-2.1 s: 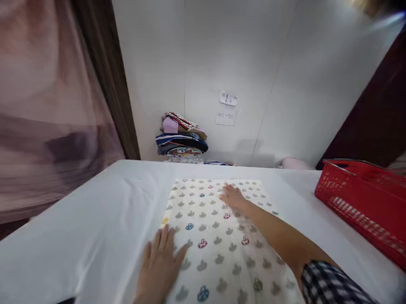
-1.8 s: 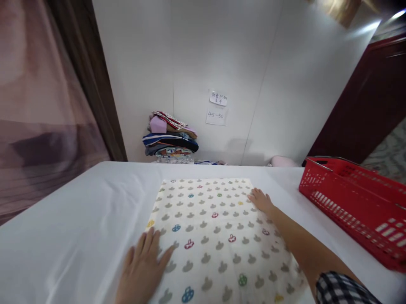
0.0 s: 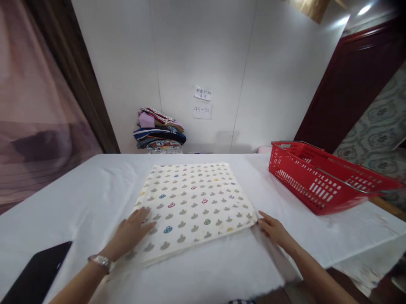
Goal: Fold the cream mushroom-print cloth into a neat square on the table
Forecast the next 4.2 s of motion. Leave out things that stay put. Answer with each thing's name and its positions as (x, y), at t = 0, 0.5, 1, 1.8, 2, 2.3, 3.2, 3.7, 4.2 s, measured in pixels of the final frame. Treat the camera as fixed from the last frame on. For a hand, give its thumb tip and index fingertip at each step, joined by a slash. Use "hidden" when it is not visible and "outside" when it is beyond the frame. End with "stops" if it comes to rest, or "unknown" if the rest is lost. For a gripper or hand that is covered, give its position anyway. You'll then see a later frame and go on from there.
cream mushroom-print cloth: (192, 205) (191, 205) (191, 204) (195, 202) (198, 203) (200, 202) (194, 204) (193, 204) (190, 205)
left hand: (152, 221)/(150, 211) (155, 255)/(156, 235) (186, 256)/(192, 234) (151, 267)/(155, 255) (119, 280)/(126, 266) (107, 284)/(124, 263) (198, 246)/(202, 233) (254, 217)/(248, 208) (246, 215)/(247, 212)
right hand: (258, 220)/(257, 212) (255, 214)/(257, 220) (250, 212)/(256, 217) (253, 217)/(253, 210) (253, 219)/(256, 207) (255, 221)/(257, 205) (252, 211)/(252, 204) (249, 202)/(248, 193) (240, 185)/(235, 187)

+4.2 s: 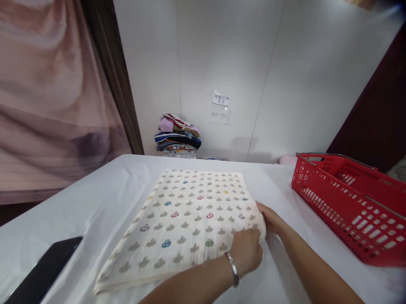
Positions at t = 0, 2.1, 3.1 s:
cream mushroom-print cloth: (195, 215) (162, 225) (168, 223)
left hand: (257, 245)/(258, 239) (128, 266)/(132, 261) (105, 283)/(112, 266)

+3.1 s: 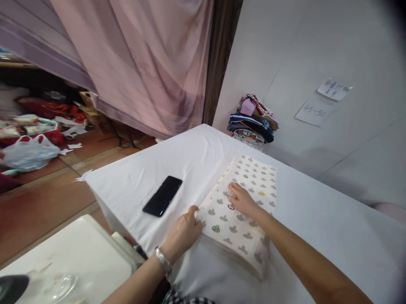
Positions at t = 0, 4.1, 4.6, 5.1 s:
cream mushroom-print cloth: (242, 207) (309, 255) (282, 210) (279, 205)
left hand: (196, 223)/(198, 212) (254, 196)/(249, 194) (242, 178)/(236, 176) (233, 183)/(228, 176)
right hand: (229, 197)/(226, 186) (376, 279)/(397, 278) (344, 222)/(368, 220) unknown

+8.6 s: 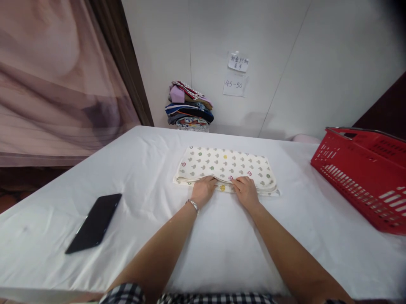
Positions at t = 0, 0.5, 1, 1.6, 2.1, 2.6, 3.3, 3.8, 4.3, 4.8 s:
left hand: (216, 185)/(218, 183) (215, 184)/(216, 185) (212, 186)/(216, 187) (215, 188)/(216, 191) (209, 184)/(213, 182) (180, 178)/(185, 174) (174, 181)/(180, 176) (177, 178)/(179, 174) (184, 175)/(179, 173) (184, 175)/(179, 173)
right hand: (235, 184)/(230, 182) (234, 184)/(229, 181) (236, 185)/(229, 181) (237, 186)/(230, 182) (236, 188)/(230, 185) (246, 189)/(242, 185) (274, 193)/(268, 187) (282, 187)/(280, 183) (272, 183)/(278, 190) (272, 182)/(276, 188)

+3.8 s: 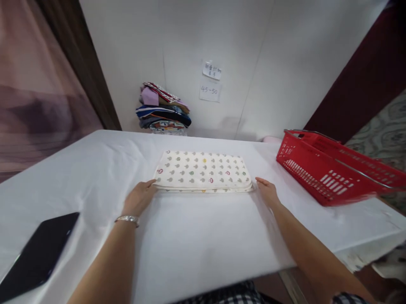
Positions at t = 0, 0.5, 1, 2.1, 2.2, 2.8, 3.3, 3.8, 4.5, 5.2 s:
left hand: (153, 186)/(155, 181) (161, 182)/(156, 181) (161, 182)/(155, 181) (161, 182)/(156, 181) (161, 182)/(156, 181) (160, 185)/(157, 182) (170, 184)/(170, 180) (182, 189)/(183, 187) (181, 192)/(183, 190) (181, 186)/(183, 187)
right hand: (256, 182)/(254, 180) (247, 180)/(253, 186) (247, 179)/(251, 184) (246, 183)/(252, 184) (246, 183)/(251, 185) (248, 179)/(251, 182) (240, 179)/(239, 177) (202, 188)/(200, 189) (202, 192)/(199, 191) (200, 188)/(197, 188)

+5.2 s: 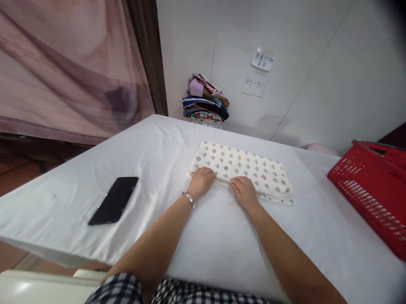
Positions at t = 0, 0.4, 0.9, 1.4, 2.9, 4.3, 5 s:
left hand: (216, 177)/(216, 178) (221, 181)/(219, 185) (220, 180)/(217, 185) (219, 182)/(219, 186) (220, 180)/(221, 184) (187, 170)/(188, 171) (189, 173)/(189, 177)
right hand: (233, 183)/(229, 182) (234, 182)/(230, 180) (234, 182)/(229, 180) (235, 183)/(229, 179) (233, 182)/(229, 180) (229, 186)/(227, 184) (195, 180)/(194, 175)

